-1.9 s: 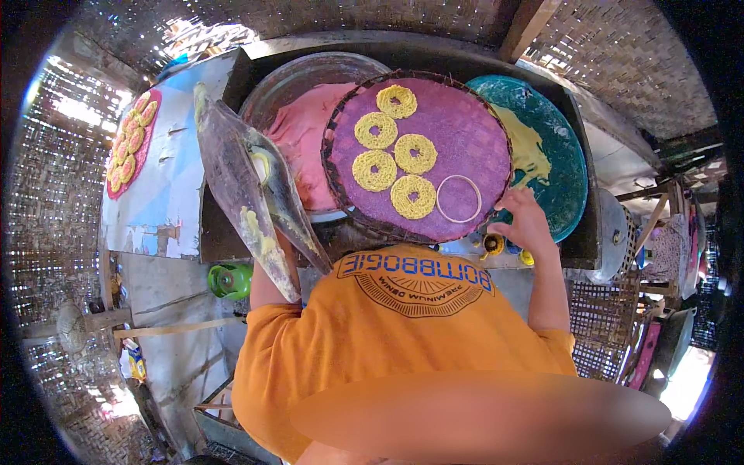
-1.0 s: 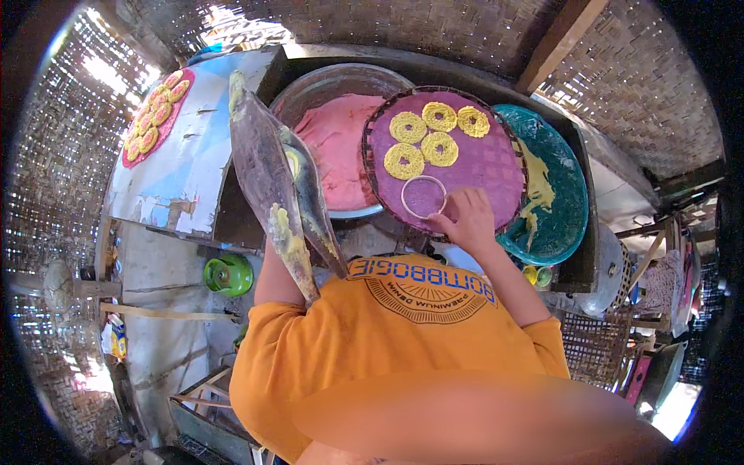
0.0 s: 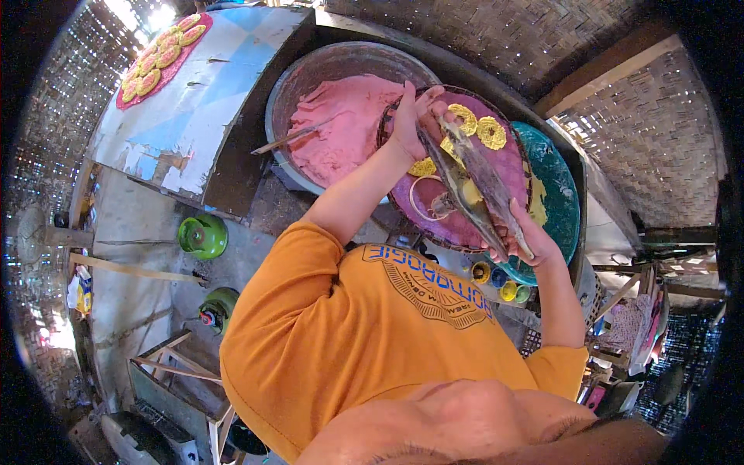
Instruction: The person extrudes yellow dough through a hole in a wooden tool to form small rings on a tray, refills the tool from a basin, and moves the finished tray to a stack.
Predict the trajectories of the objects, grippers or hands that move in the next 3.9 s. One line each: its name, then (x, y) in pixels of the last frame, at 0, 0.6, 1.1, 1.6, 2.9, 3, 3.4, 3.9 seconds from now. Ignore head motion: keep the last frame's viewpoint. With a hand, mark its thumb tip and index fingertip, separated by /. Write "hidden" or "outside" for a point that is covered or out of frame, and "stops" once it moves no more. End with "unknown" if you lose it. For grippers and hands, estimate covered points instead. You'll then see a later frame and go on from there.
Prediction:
wooden press half with white plunger: (486, 184) (461, 157) (451, 184) (445, 127) (264, 142) (263, 145) (265, 141) (289, 140)
wooden press half with metal barrel: (457, 186) (446, 173) (436, 193) (428, 139) (299, 167) (298, 167) (302, 165) (318, 169)
white ring mold: (431, 198) (431, 198) (431, 198) (431, 198) (436, 196) (452, 189) (469, 192) (468, 192)
left hand: (406, 81)/(439, 90) (389, 70)/(419, 78) (384, 90)/(408, 105) (439, 144)/(441, 131) (291, 128)/(304, 123) (287, 129)/(301, 125) (291, 127)/(301, 124) (327, 128)/(315, 119)
right hand: (514, 198)/(483, 219) (493, 185)/(485, 210) (480, 212)/(478, 240) (468, 175)/(475, 156) (460, 192)/(464, 195) (478, 190)/(481, 194) (492, 197)/(496, 201) (500, 191)/(506, 193)

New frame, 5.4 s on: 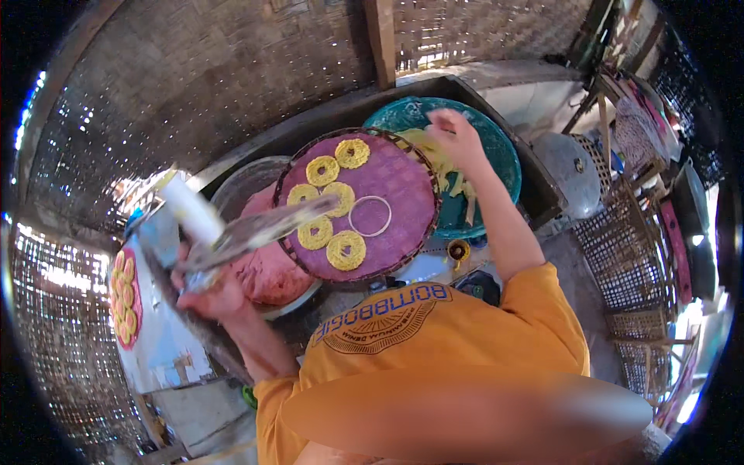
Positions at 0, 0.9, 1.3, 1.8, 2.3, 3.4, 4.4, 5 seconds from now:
wooden press half with white plunger: (238, 236) (182, 292) (189, 311) (211, 317) (259, 306) (291, 297) (301, 283) (281, 304)
wooden press half with metal barrel: (169, 285) (164, 352) (162, 358) (164, 363) (215, 307) (269, 281) (264, 257) (283, 262)
wooden spatula for yellow dough: hidden (474, 169) (468, 193) (483, 188) (467, 157) (329, 211) (311, 180) (314, 212)
left hand: (181, 308)/(180, 287) (153, 359)/(145, 328) (155, 367)/(143, 330) (158, 359)/(153, 344) (236, 279)/(224, 264) (275, 257)/(264, 235) (261, 235)/(262, 217) (278, 258)/(265, 242)
right hand: (430, 128)/(432, 119) (488, 174)/(481, 171) (493, 196)/(476, 192) (502, 188)/(500, 187) (484, 164)/(471, 159) (369, 203)/(341, 188) (336, 178)/(324, 158) (334, 210)/(334, 195)

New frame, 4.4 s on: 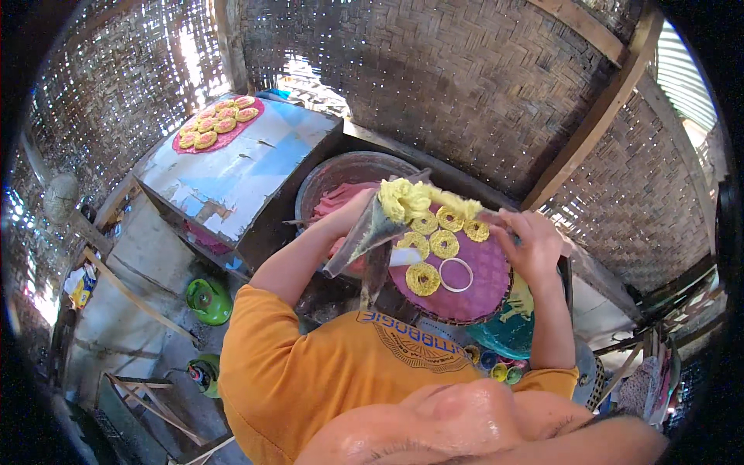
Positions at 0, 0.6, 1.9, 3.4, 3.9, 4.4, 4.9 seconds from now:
wooden press half with white plunger: (377, 265) (361, 261) (360, 275) hidden (431, 245) (443, 255) (431, 250)
wooden press half with metal barrel: (374, 223) (396, 240) (369, 235) (407, 217) (426, 200) (446, 217) (422, 198)
wooden spatula for yellow dough: (486, 216) (472, 233) (471, 238) (450, 220) (481, 220) (496, 234) (493, 249)
left hand: (392, 210)/(402, 201) (398, 234)/(399, 216) (385, 227)/(386, 210) (406, 165)/(424, 161) (429, 165)/(447, 168) (450, 179)/(461, 177) (429, 164)/(447, 169)
right hand: (498, 230)/(507, 214) (485, 244)/(492, 237) (493, 255)/(494, 237) (452, 236)/(456, 229) (491, 240)/(499, 232) (501, 248)/(512, 242) (498, 268)/(508, 261)

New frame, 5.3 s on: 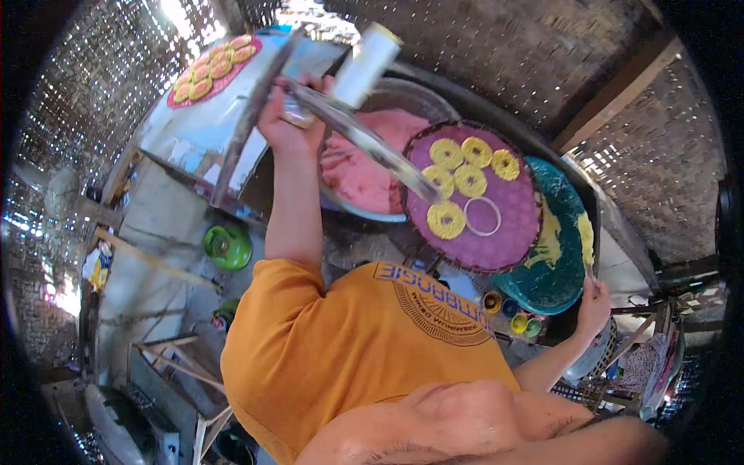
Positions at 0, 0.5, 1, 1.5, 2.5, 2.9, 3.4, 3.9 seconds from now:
wooden press half with white plunger: (346, 126) (241, 165) (259, 171) (280, 176) (537, 170) (518, 159) (515, 166) (544, 158)
wooden press half with metal barrel: (256, 114) (190, 163) (207, 146) (220, 137) (414, 163) (450, 160) (471, 177) (488, 184)
round woven tray with purple liner: (472, 196) (470, 194) (457, 194) (466, 198) stops
wooden spatula for yellow dough: (588, 265) (543, 280) stops
left hand: (273, 91)/(282, 82) (183, 151)/(195, 132) (207, 142)/(214, 132) (215, 141)/(222, 129) (428, 195)/(436, 164) (455, 191)/(460, 160) (477, 203)/(473, 181) (493, 126)/(524, 58)
right hand: (588, 279)/(593, 281) (489, 280)/(499, 267) (445, 276)/(459, 273) (434, 268)/(451, 268) (527, 207)/(546, 158) (493, 230)/(534, 174) (535, 244)/(510, 204) (580, 239)/(500, 236)

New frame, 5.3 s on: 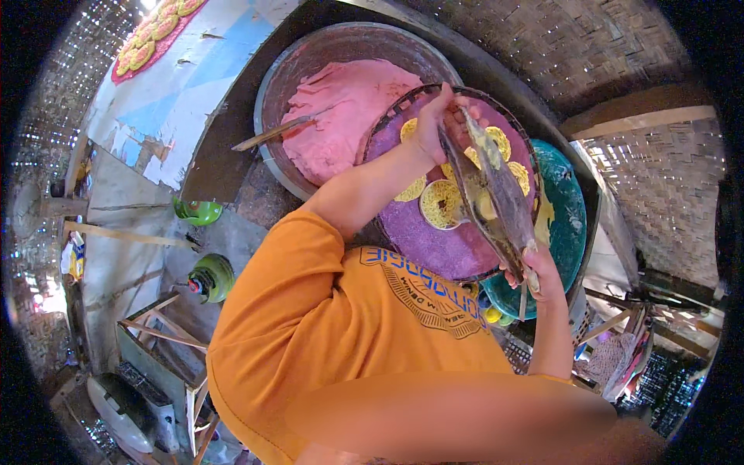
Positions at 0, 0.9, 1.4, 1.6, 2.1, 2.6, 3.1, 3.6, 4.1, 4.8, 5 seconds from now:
wooden press half with white plunger: (502, 195) (421, 124) (264, 130) (259, 123) (271, 119) (523, 164) (545, 205) (516, 177) (521, 199) (500, 131) (421, 125)
wooden press half with metal barrel: (474, 203) (358, 163) (307, 149) (305, 148) (314, 146) (488, 154) (518, 205) (497, 186) (505, 206) (481, 135) (438, 138)
white ring mold: (444, 205) (444, 205) (436, 203) (477, 194) (473, 200) (479, 201) (485, 203) stops
left hand: (440, 83)/(460, 103) (431, 125)/(434, 108) (311, 129)/(316, 117) (314, 129)/(318, 117) (328, 126)/(332, 110) (489, 172)/(501, 123) (502, 74)/(535, 97) (469, 61)/(502, 79) (479, 88)/(498, 112) (490, 165)/(496, 130) (427, 119)/(429, 99)
right hand: (530, 250)/(509, 247) (496, 205)/(473, 189) (465, 206)/(468, 211) (500, 207)/(501, 211) (499, 210)/(501, 217) (531, 222)/(481, 209) (561, 229)/(525, 241) (536, 211)/(515, 235) (543, 234)/(530, 257) (514, 193)/(509, 184) (511, 190)/(506, 187)

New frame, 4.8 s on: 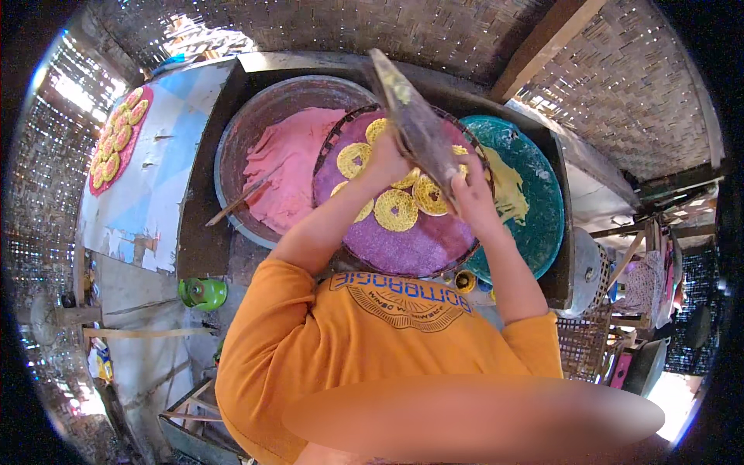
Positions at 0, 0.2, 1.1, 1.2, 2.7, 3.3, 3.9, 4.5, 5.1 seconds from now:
wooden press half with white plunger: (418, 126) (351, 152) (218, 222) (221, 218) (316, 177) (547, 316) (507, 208) (149, 170) (116, 198)
wooden press half with metal barrel: (403, 137) (368, 156) (251, 230) (254, 228) hidden (464, 232) (270, 191) (118, 231) (117, 260)
white ring mold: (434, 194) (434, 194) (426, 248) (423, 248) (434, 237) stops
wooden spatula for yellow dough: (514, 251) (514, 251) (514, 251) (514, 251) hidden hidden hidden (502, 243) (541, 213)
left hand: (425, 159)/(417, 126) (352, 144)/(351, 127) (256, 214)/(256, 204) (258, 214)/(258, 204) (324, 198)/(313, 175) (414, 241)/(416, 231) (250, 175)/(314, 143) (114, 213)/(126, 142) (97, 241)/(101, 172)
right hand: (450, 173)/(447, 168) (450, 172)/(450, 172) (451, 240)/(456, 243) (449, 243)/(453, 245) (465, 209)/(480, 189) (504, 307)/(552, 281) (529, 294)/(624, 222) (519, 263)/(517, 257) (555, 223)/(554, 223)

